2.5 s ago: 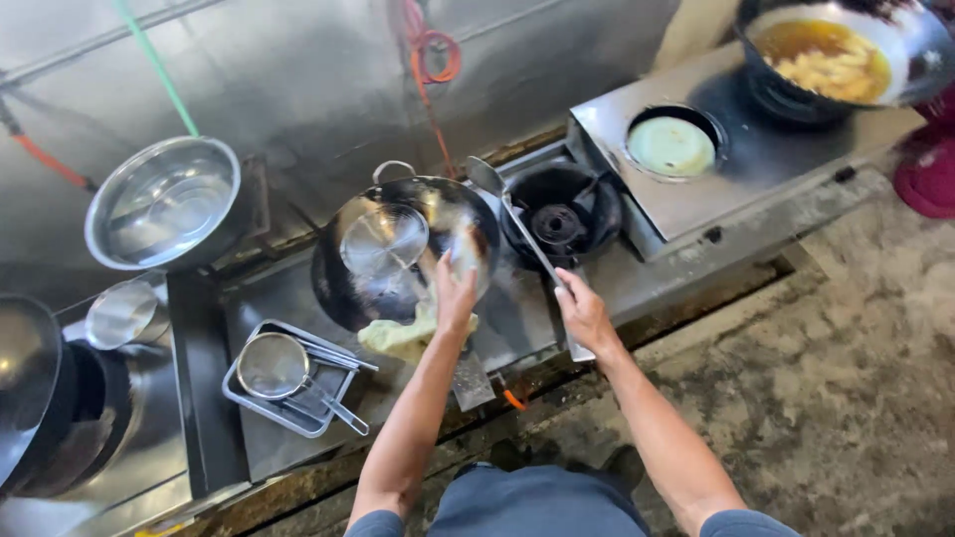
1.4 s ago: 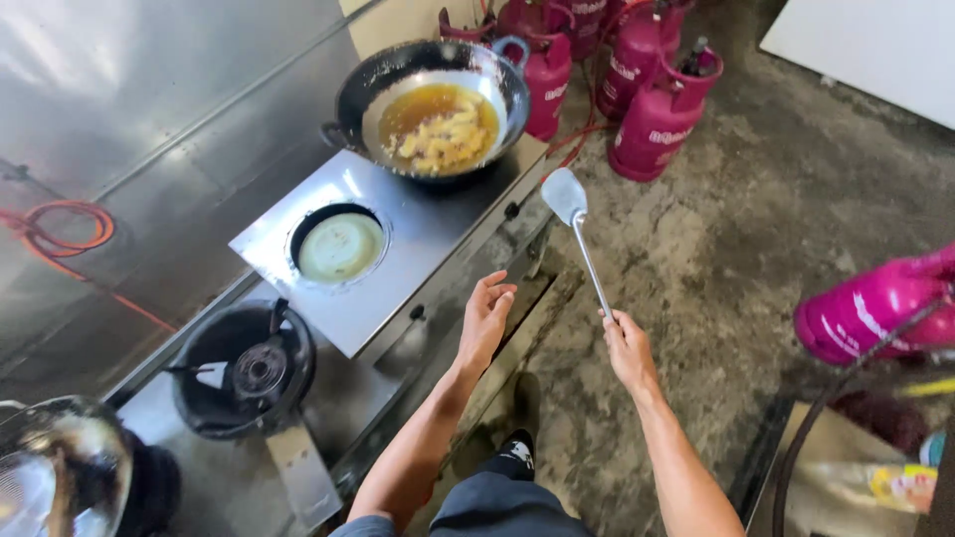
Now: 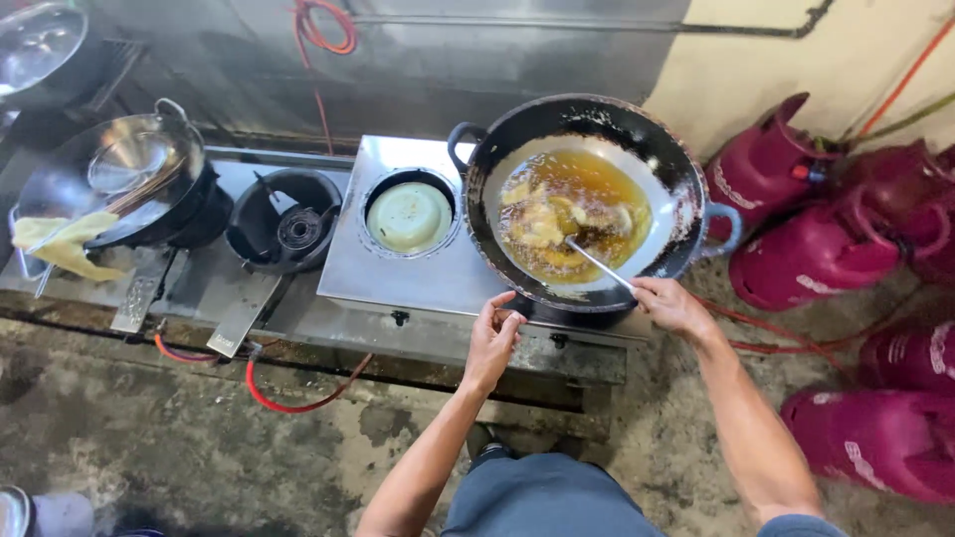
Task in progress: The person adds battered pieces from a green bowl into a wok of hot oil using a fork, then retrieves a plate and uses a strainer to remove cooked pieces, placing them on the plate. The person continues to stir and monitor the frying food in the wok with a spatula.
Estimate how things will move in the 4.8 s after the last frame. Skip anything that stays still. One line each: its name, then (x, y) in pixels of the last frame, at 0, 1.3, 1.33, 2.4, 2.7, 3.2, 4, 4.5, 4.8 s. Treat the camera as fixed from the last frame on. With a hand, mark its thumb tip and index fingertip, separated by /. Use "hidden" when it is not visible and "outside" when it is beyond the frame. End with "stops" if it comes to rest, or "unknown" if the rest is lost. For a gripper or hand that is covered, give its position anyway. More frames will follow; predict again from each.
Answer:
long-handled metal spatula: (589, 258) (621, 287) (623, 281) (609, 217) (595, 223) (581, 226) (597, 215) (600, 233) (604, 227)
batch of golden battered pieces: (560, 218) (559, 222) (562, 220) (582, 208) (606, 218) (574, 217) (580, 226) (569, 215) (575, 212)
right hand: (633, 294)/(623, 288) (683, 328)/(669, 306) (679, 323)/(666, 302) (640, 262)/(639, 245) (631, 262)/(629, 249) (618, 254)/(610, 249) (624, 254)/(621, 246) (629, 260)/(623, 265) (635, 260)/(627, 254)

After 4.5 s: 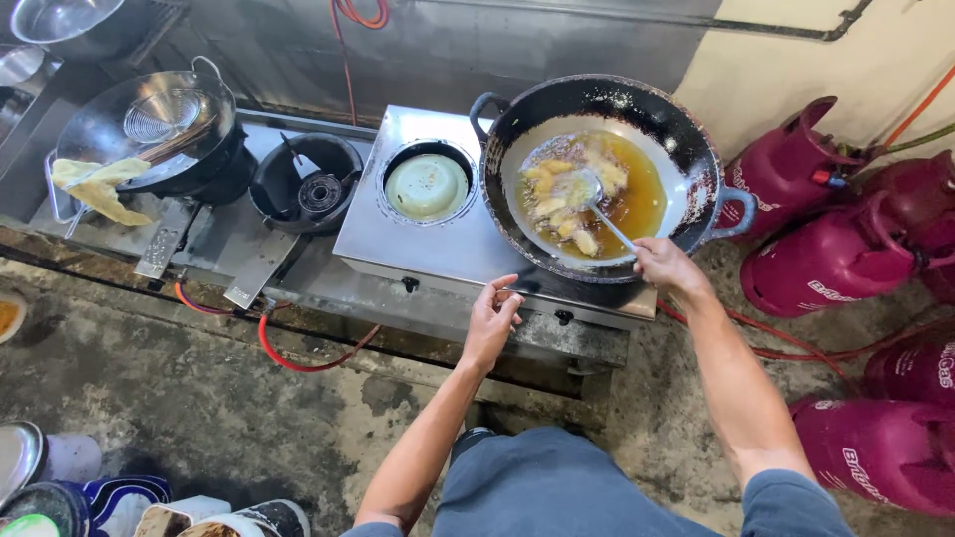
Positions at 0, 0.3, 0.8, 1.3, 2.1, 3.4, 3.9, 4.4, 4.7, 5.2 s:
long-handled metal spatula: (606, 221) (610, 214) (588, 205) (586, 202) (599, 219) (599, 218) (593, 199) (573, 196) (596, 209) (636, 242)
batch of golden battered pieces: (573, 194) (579, 191) (583, 192) (595, 193) (594, 194) (582, 201) (569, 202) (566, 194) (584, 203) (607, 220)
right hand: (632, 248)/(626, 254) (638, 248)/(631, 244) (618, 245)/(614, 237) (622, 244)/(623, 226) (639, 247)/(629, 242) (639, 257)/(636, 241) (622, 226)/(619, 231) (613, 226)/(605, 222) (633, 244)/(629, 235) (692, 282)/(681, 272)

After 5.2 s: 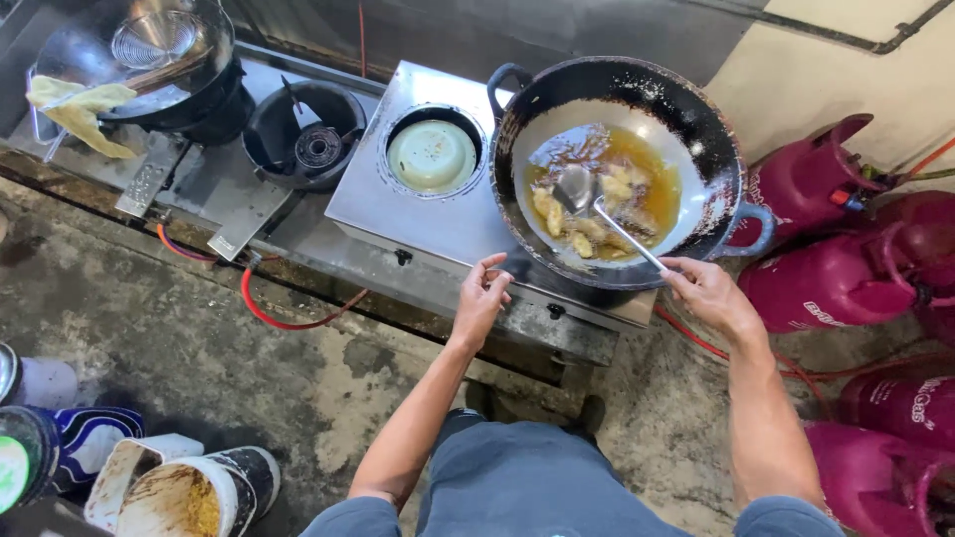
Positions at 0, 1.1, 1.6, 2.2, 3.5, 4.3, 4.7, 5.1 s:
long-handled metal spatula: (616, 228) (637, 239) (636, 249) (635, 243) (632, 205) (618, 190) (607, 175) (604, 164)
batch of golden battered pieces: (591, 203) (602, 206) (618, 200) (618, 196) (619, 197) (612, 193) (608, 194) (604, 199)
left hand: (507, 275)/(505, 256) (529, 278)/(521, 259) stops
right hand: (665, 275)/(656, 263) (697, 289)/(690, 267) (696, 293)/(688, 276) (688, 290)/(676, 270) (675, 251)/(673, 231) (649, 222)/(645, 228) (647, 200)/(641, 202) (642, 199)/(635, 191)

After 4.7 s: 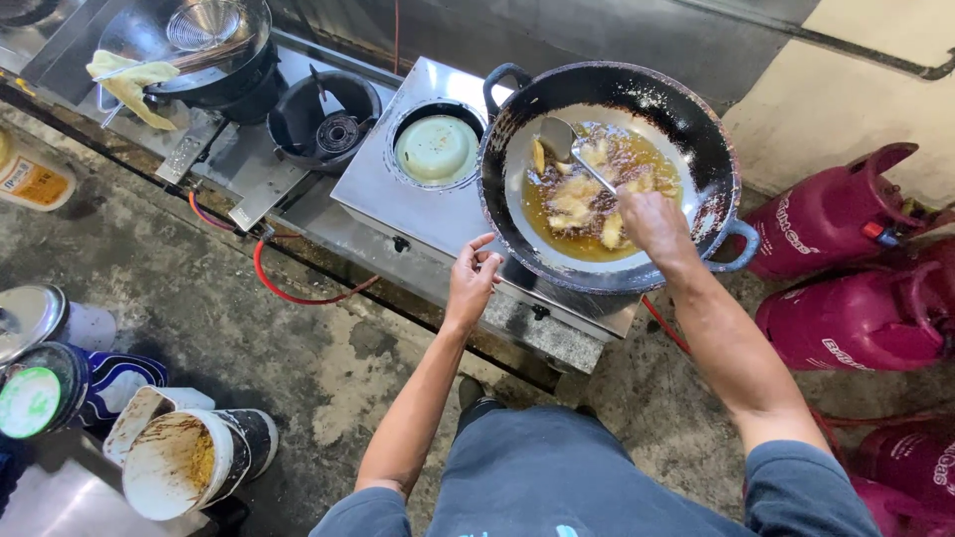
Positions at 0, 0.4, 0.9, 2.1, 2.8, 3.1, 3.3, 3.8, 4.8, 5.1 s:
long-handled metal spatula: (591, 172) (588, 161) (591, 157) (591, 191) (587, 182) (595, 170) (597, 169) (659, 184) (594, 205) (606, 238)
right hand: (626, 200)/(623, 202) (621, 198)/(618, 191) (620, 200)/(613, 192) (642, 222)/(623, 207) (621, 224)/(610, 202) (619, 208)/(615, 196) (629, 211)/(629, 193) (685, 230)/(689, 218) (625, 238)/(621, 231) (652, 273)/(647, 258)

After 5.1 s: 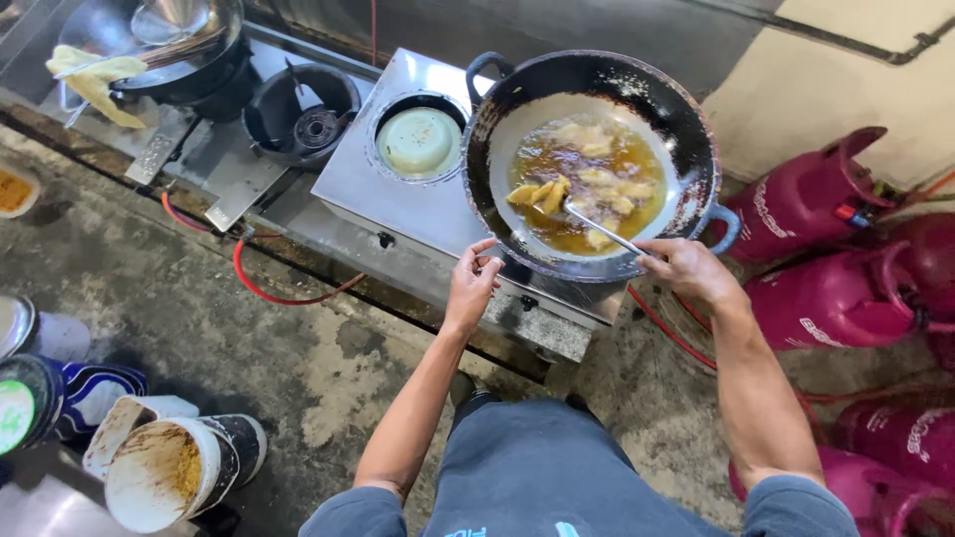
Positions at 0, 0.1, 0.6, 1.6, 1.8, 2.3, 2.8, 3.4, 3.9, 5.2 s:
long-handled metal spatula: (594, 227) (604, 235) (592, 250) (648, 217) (620, 214) (586, 195) (573, 228) (603, 276) (585, 215) (574, 237)
batch of golden battered pieces: (585, 179) (577, 175) (569, 178) (568, 181) (570, 180) (586, 174) (576, 191) (539, 195) (554, 183) (543, 193)
right hand: (640, 259)/(635, 244) (652, 268)/(647, 250) (637, 290)/(636, 268) (663, 252)/(660, 251) (640, 243)/(635, 244) (614, 229)/(608, 219) (625, 266)/(620, 247) (662, 313)/(655, 291) (624, 260)/(616, 240) (625, 263)/(616, 253)

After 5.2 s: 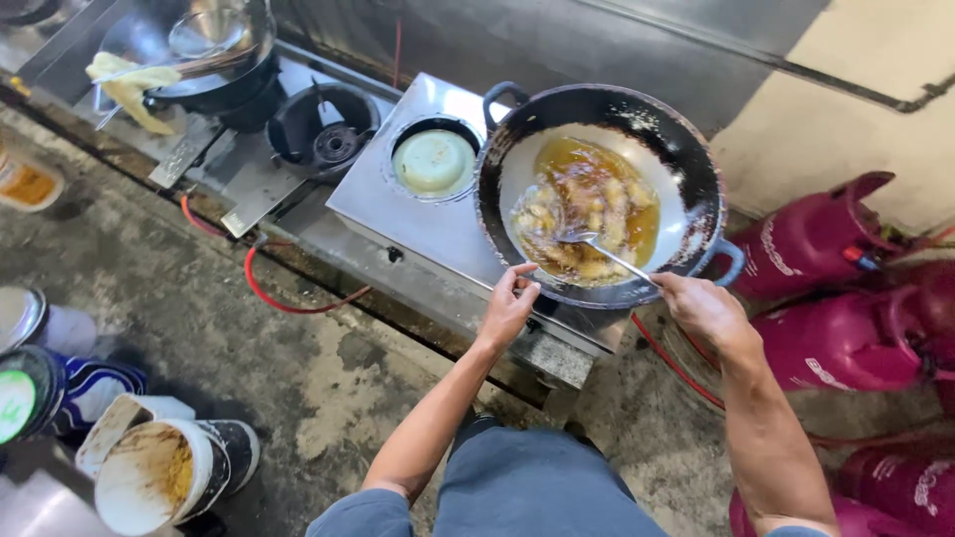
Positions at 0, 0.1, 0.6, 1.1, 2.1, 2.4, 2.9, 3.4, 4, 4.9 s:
long-handled metal spatula: (612, 258) (609, 259) (627, 283) (624, 228) (598, 236) (597, 252) (605, 277) (627, 234) (642, 242) (590, 251)
batch of golden battered pieces: (582, 213) (578, 207) (569, 203) (588, 195) (560, 206) (554, 202) (557, 206) (569, 189) (575, 203) (567, 210)
left hand: (537, 285)/(535, 265) (538, 285)/(535, 265) (538, 283)/(537, 263) (531, 285)/(529, 265) (531, 283)/(532, 264) (530, 286)/(531, 265) (529, 283)/(529, 263) (523, 281)/(522, 262) (521, 281)/(520, 263) (516, 281)/(513, 260)
right hand: (664, 287)/(654, 276) (667, 293)/(658, 280) (688, 317)/(676, 301) (656, 266)/(652, 252) (635, 263)/(628, 254) (641, 281)/(635, 270) (668, 313)/(656, 297) (661, 275)/(662, 262) (659, 264)/(654, 277) (638, 284)/(629, 291)

